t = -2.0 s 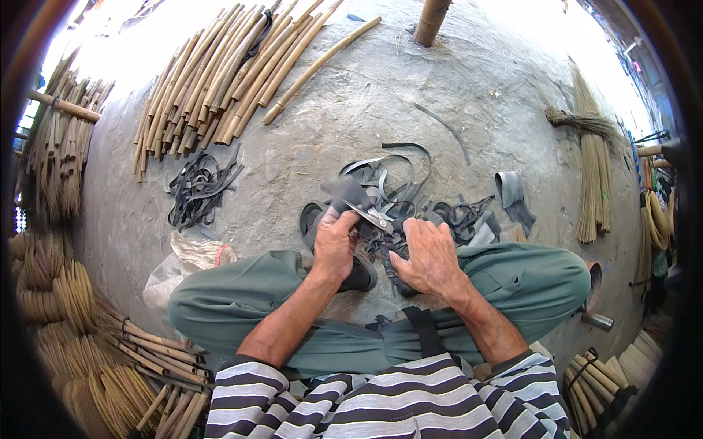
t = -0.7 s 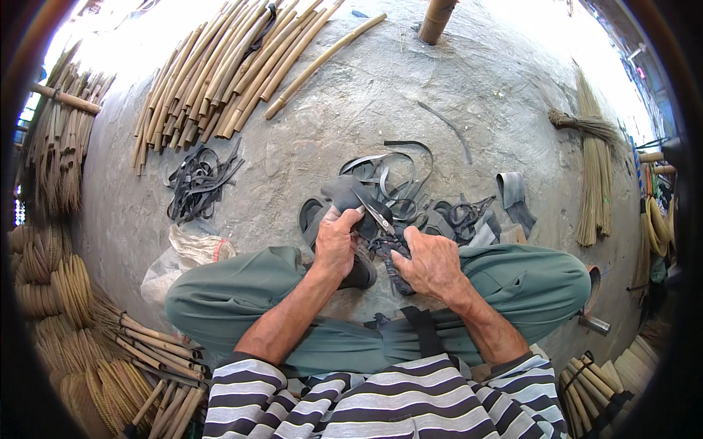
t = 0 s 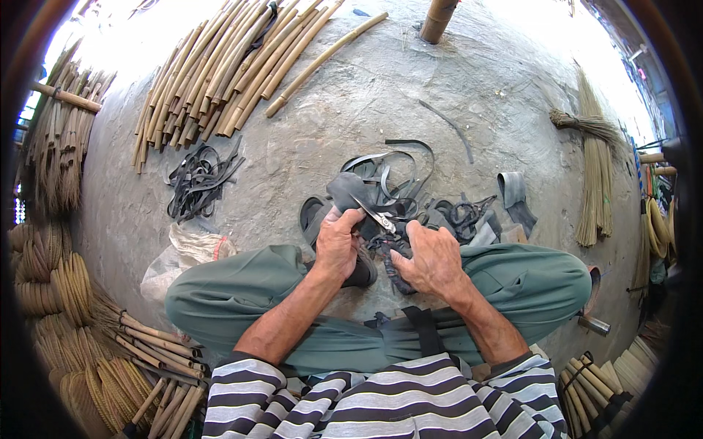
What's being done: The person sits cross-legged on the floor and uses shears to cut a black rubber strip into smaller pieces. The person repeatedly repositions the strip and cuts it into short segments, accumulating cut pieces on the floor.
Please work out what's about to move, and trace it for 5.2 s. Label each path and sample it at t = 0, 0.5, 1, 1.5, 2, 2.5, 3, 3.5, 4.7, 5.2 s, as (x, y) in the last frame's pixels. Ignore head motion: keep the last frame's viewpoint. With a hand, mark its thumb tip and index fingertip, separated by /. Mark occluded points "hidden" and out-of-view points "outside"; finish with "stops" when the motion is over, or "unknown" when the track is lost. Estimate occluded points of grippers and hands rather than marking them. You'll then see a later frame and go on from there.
large metal shears with wrapped handles: (390, 227) (388, 229) (389, 228) (392, 227) (389, 225) (389, 229) (389, 228) (398, 212) (389, 229) (438, 187)
wide black rubber strip: (348, 191) (340, 192) (347, 193) (353, 198) (356, 206) (359, 214) (361, 212) (360, 207) (368, 224) (401, 216)
left hand: (360, 210)/(360, 198) (351, 200)/(352, 191) (357, 206)/(358, 196) (360, 209)/(360, 198) (357, 204)/(359, 195) (355, 202)/(357, 195) (356, 199)/(357, 195) (356, 198)/(358, 195) (355, 206)/(362, 199) (401, 248)/(404, 242)
right hand: (393, 256)/(413, 240) (393, 253)/(410, 237) (392, 256)/(414, 245) (393, 254)/(412, 236) (393, 251)/(410, 234) (392, 256)/(412, 243) (390, 257)/(411, 245) (398, 241)/(415, 229) (388, 245)/(397, 227) (419, 212)/(433, 205)

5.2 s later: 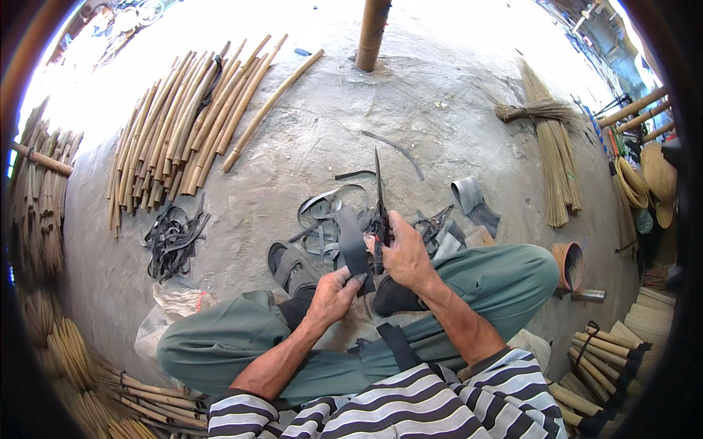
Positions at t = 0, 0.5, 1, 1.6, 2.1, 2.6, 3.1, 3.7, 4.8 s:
large metal shears with wrapped handles: (381, 214) (356, 252) (377, 223) (345, 254) stops
wide black rubber strip: (354, 247) (331, 251) (359, 260) (280, 218) (305, 228) stops
left hand: (361, 276)/(364, 270) (324, 247)/(331, 248) (360, 268)/(369, 263) (281, 226)/(286, 218) (309, 241)/(313, 234) (304, 241)/(309, 233) (308, 244)/(313, 234) (308, 242)/(313, 231) (314, 244)/(320, 233)
right hand: (368, 240)/(381, 231) (352, 271)/(359, 257) (365, 244)/(374, 236) (354, 276)/(362, 257) (351, 279)/(365, 260) (352, 284)/(367, 268) stops

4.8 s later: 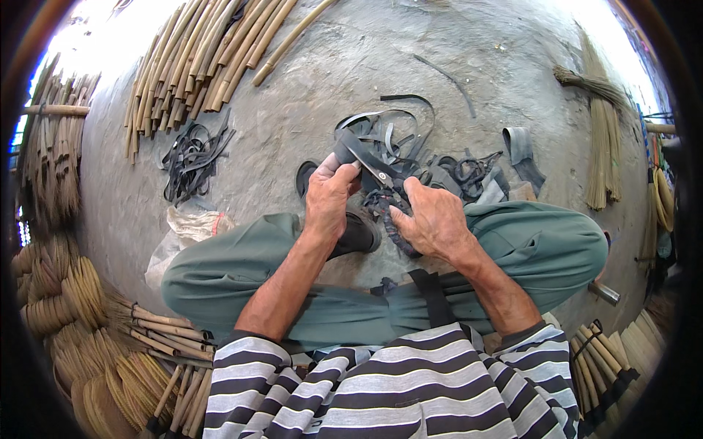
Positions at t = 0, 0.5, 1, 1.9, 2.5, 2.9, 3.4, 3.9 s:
large metal shears with wrapped handles: (388, 182) (389, 182) (398, 172) (408, 159) (406, 161) (401, 162) (395, 169) (391, 179)
wide black rubber strip: (350, 148) (351, 153) (356, 147) (363, 134) (362, 133) (364, 131) (353, 140) (350, 147)
left hand: (355, 163)/(363, 151) (293, 229)/(288, 214) (292, 230)/(294, 224) (318, 284)/(312, 268) (299, 200)/(293, 185) (303, 263)/(296, 243) (339, 293)/(336, 280) (333, 222)/(332, 208)
right hand: (391, 212)/(413, 199) (393, 208)/(417, 200) (403, 198)/(426, 191) (413, 185)/(435, 179) (416, 190)/(431, 180) (409, 190)/(429, 184) (407, 197)/(425, 188) (401, 206)/(418, 192)

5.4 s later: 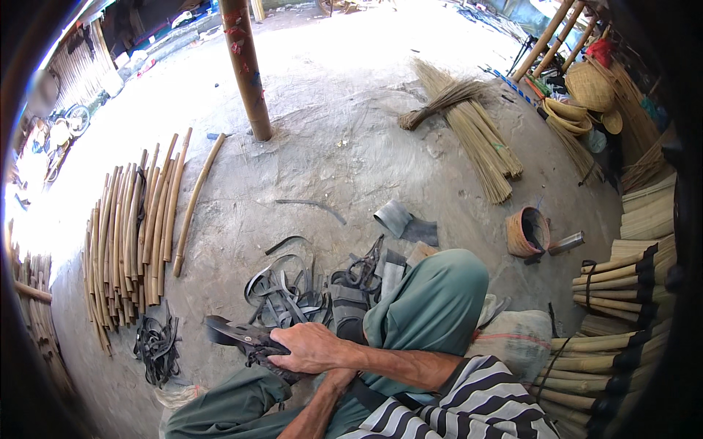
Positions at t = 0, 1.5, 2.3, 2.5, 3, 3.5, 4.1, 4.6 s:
large metal shears with wrapped handles: (255, 344) (253, 329) (274, 323) stops
wide black rubber strip: (223, 330) (221, 315) (230, 312) (234, 311) (229, 314) (235, 315) stops
left hand: (346, 337)/(350, 337) (200, 321)/(220, 307) (233, 318)/(234, 311) (237, 321)/(239, 313) (240, 321)/(243, 315) (242, 322)/(244, 312) stops
right hand: (273, 360)/(285, 344) (269, 340)/(279, 326) (283, 342)/(293, 324) stops

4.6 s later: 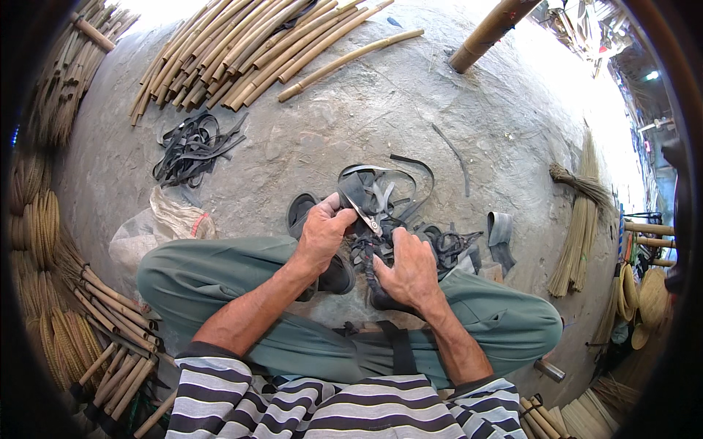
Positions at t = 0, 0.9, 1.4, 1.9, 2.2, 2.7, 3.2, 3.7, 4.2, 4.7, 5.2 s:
wide black rubber strip: (351, 191) (345, 196) (351, 188) (346, 187) (341, 186) (344, 189) (343, 190) (334, 191) (336, 194) (347, 200) (349, 208)
left hand: (357, 208)/(366, 199) (352, 209)/(361, 201) (350, 209)/(357, 206) (345, 202)/(350, 200) (344, 201)/(347, 200) (350, 210)/(353, 209) (352, 209)/(357, 205) (341, 205)/(348, 197) (345, 210)/(352, 202) (353, 211)/(360, 204) (352, 209)/(360, 203)

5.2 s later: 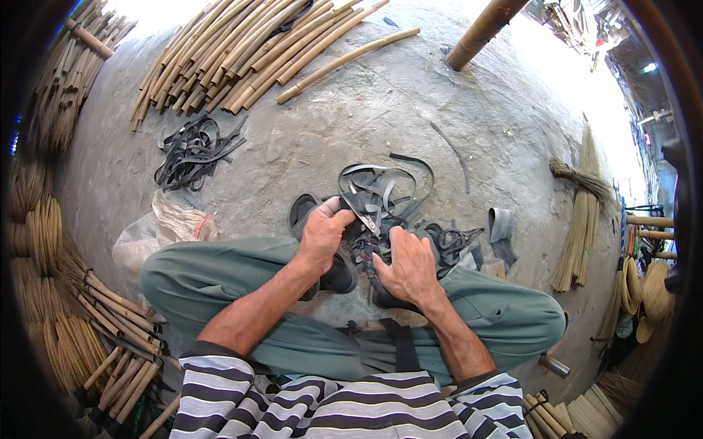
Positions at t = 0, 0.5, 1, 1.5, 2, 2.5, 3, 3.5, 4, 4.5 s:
large metal shears with wrapped handles: (373, 228) (371, 231) (392, 222) (389, 221) (385, 225) (374, 235) stops
wide black rubber strip: (349, 206) (347, 208) (353, 208) (354, 217) (346, 187) (335, 176) (350, 189) stops
left hand: (352, 208)/(360, 202) (351, 207)/(358, 201) (357, 211)/(358, 204) (352, 225)/(353, 222) (342, 187)/(351, 183) (329, 177)/(332, 175) (346, 195)/(350, 198) (342, 197)/(348, 195) (342, 202)/(349, 198) (349, 207)/(356, 202)
right hand: (372, 257)/(394, 244) (371, 258)/(393, 255) (384, 243)/(397, 238) (386, 244)/(398, 239) (381, 248)/(395, 243) (371, 259)/(391, 248) (370, 258)/(393, 243) (372, 262)/(395, 254) stops

